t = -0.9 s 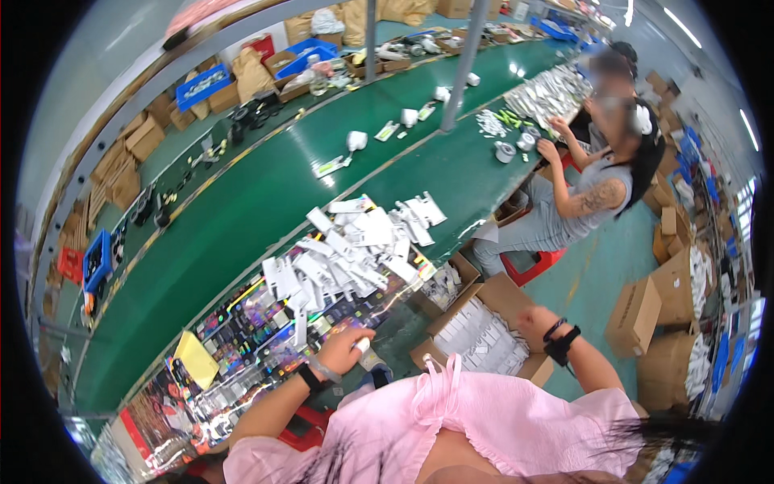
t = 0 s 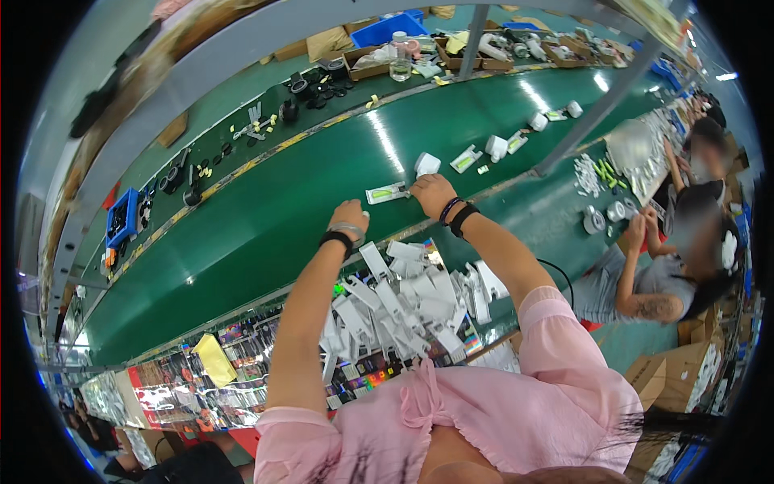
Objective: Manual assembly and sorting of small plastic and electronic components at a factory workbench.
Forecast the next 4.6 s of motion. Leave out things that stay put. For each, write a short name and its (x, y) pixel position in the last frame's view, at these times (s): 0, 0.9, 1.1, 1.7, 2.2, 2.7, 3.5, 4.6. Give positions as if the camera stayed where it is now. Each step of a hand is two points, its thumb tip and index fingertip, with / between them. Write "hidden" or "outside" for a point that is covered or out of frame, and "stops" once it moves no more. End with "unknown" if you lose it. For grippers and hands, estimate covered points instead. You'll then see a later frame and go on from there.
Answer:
white plastic housing with green battery: (387, 192) (374, 227) (357, 279) (338, 350) (325, 349) (327, 353) (318, 345) (320, 341)
small yellow-green circuit board: hidden (392, 210) (365, 246) (332, 327) (317, 332) (316, 340) (319, 351) (321, 351)
white round plastic head: (427, 165) (404, 247) (384, 269) (359, 342) (349, 353) (348, 360) stops
left hand: (363, 216)/(358, 205) (384, 237)/(380, 227) (349, 259)/(371, 256) (327, 327)/(346, 313) (333, 337)/(337, 319) (328, 338)/(335, 318) (339, 357)/(332, 327) (338, 360)/(333, 329)
right hand: (418, 196)/(416, 194) (402, 219)/(400, 207) (389, 252)/(381, 243) (362, 323)/(356, 321) (348, 326)/(341, 326) (345, 332)/(340, 331) (347, 346)/(336, 342) (347, 345)/(335, 342)

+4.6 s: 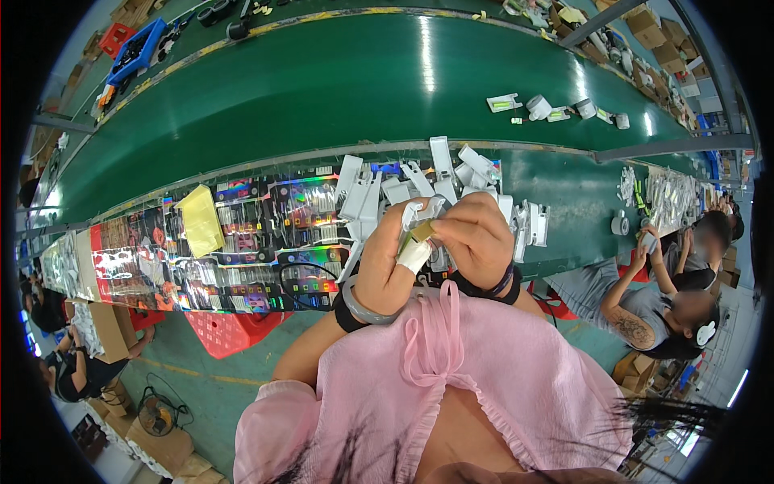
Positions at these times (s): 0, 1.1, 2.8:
white plastic housing with green battery: (417, 218) (424, 218) (411, 238)
small yellow-green circuit board: (422, 231) (425, 230) (416, 247)
left hand: (415, 249)/(423, 209) (431, 238)/(428, 201) (419, 257)/(417, 207)
right hand: (435, 233)/(436, 225) (439, 234)/(439, 223) (432, 244)/(427, 243)

